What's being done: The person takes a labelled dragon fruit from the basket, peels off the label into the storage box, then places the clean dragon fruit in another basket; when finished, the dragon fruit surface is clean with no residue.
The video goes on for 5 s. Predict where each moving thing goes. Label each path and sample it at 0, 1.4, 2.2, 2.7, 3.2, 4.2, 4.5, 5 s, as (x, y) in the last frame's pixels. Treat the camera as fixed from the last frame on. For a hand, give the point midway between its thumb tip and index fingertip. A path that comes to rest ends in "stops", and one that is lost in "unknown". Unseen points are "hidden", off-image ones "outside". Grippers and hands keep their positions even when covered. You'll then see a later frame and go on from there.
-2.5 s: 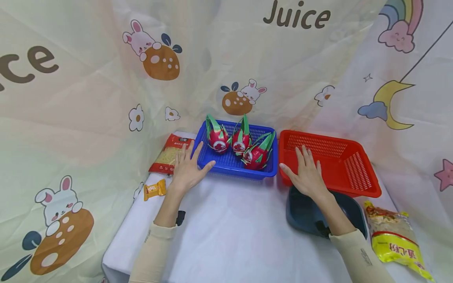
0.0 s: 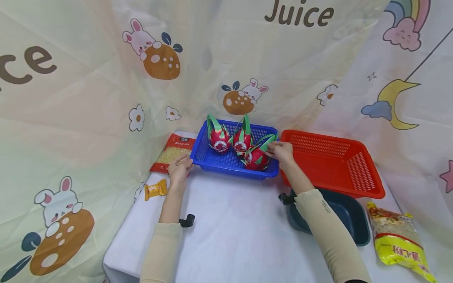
red dragon fruit with green leaves: (257, 157) (256, 154) (257, 171) (255, 192) (255, 206) (255, 212) stops
red and white sticker label: (248, 158) (248, 152) (250, 174) (249, 196) (252, 211) (253, 216) stops
left hand: (189, 157) (191, 158) (191, 157) (191, 157) (191, 157) (202, 166) (227, 180) (251, 187)
right hand: (272, 143) (275, 133) (273, 146) (267, 166) (267, 181) (268, 188) (275, 186) (270, 196)

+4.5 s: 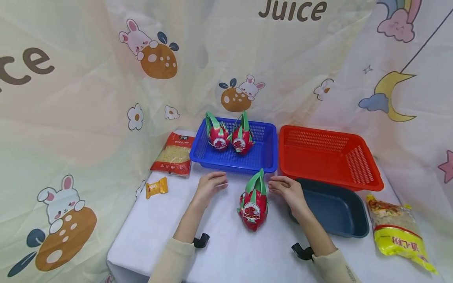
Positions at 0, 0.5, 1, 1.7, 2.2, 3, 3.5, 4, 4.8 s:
red and white sticker label: (251, 211) (251, 211) (254, 212) (257, 213) (258, 214) (261, 213) (265, 203) (287, 194) (304, 192)
left hand: (226, 177) (249, 183) (253, 186) (253, 186) (253, 186) (254, 186) (255, 187) stops
right hand: (273, 181) (269, 191) (265, 205) (265, 207) (267, 207) (271, 206) (275, 197) (296, 190) (312, 188)

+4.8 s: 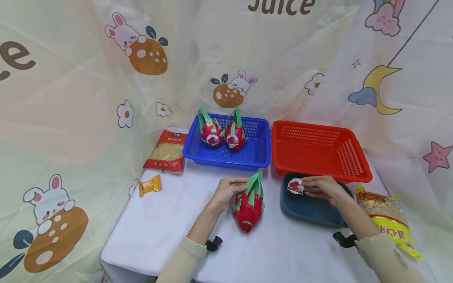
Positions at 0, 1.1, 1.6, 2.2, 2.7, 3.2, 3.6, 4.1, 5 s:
red dragon fruit with green leaves: (248, 209) (247, 209) (245, 209) (244, 210) (245, 208) (268, 184) (289, 159) (300, 144) (296, 140)
red and white sticker label: (296, 186) (292, 192) stops
left hand: (250, 184) (249, 184) (247, 184) (245, 183) (242, 179) (244, 173) (258, 175) (271, 173) (275, 168)
right hand: (304, 182) (304, 187) (272, 183) (258, 191) (258, 189) (285, 163) (309, 136) (317, 123) (306, 124)

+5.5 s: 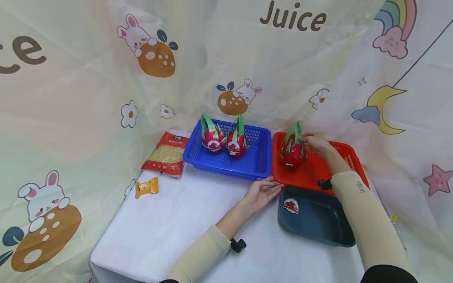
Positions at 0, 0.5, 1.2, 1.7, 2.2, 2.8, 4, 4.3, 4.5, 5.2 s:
red dragon fruit with green leaves: (236, 142) (236, 142) (236, 142) (236, 142) (236, 142) (236, 142) (237, 146) (238, 143) (239, 142) (244, 160)
red and white sticker label: (234, 148) (234, 148) (234, 148) (234, 148) (234, 148) (234, 148) (230, 149) (231, 145) (232, 144) (238, 164)
left hand: (276, 179) (275, 180) (272, 183) (254, 186) (226, 178) (200, 169) (192, 165) stops
right hand: (301, 136) (295, 137) (298, 137) (287, 127) (262, 130) (250, 127) (249, 129) (254, 125) (256, 124) (260, 138)

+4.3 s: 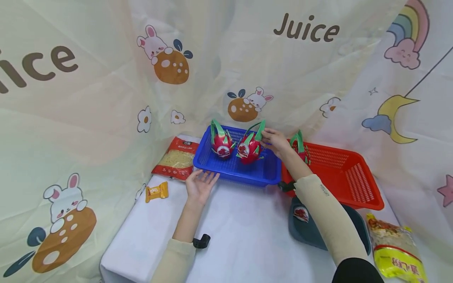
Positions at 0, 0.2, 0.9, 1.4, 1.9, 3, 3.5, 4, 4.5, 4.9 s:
red dragon fruit with green leaves: (249, 149) (251, 148) (256, 165) (258, 181) (258, 197) (256, 213) stops
red and white sticker label: (243, 151) (244, 149) (251, 169) (254, 187) (255, 203) (255, 219) (258, 220) stops
left hand: (202, 169) (203, 169) (202, 168) (203, 168) (203, 169) (205, 169) (226, 178) (245, 184) (251, 189) (254, 192)
right hand: (264, 131) (267, 131) (271, 144) (270, 159) (270, 173) (267, 191) (273, 192) (276, 203) (275, 214) (270, 217)

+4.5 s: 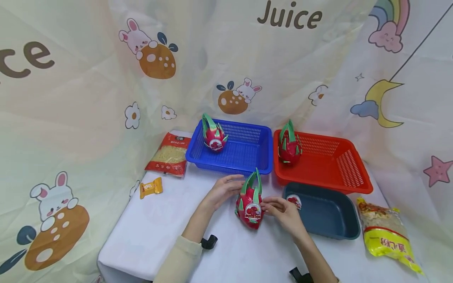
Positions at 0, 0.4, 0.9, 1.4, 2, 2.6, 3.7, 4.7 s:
right hand: (267, 204) (262, 207) (261, 207) (262, 207) (261, 208) (259, 209) (260, 211) (265, 201)

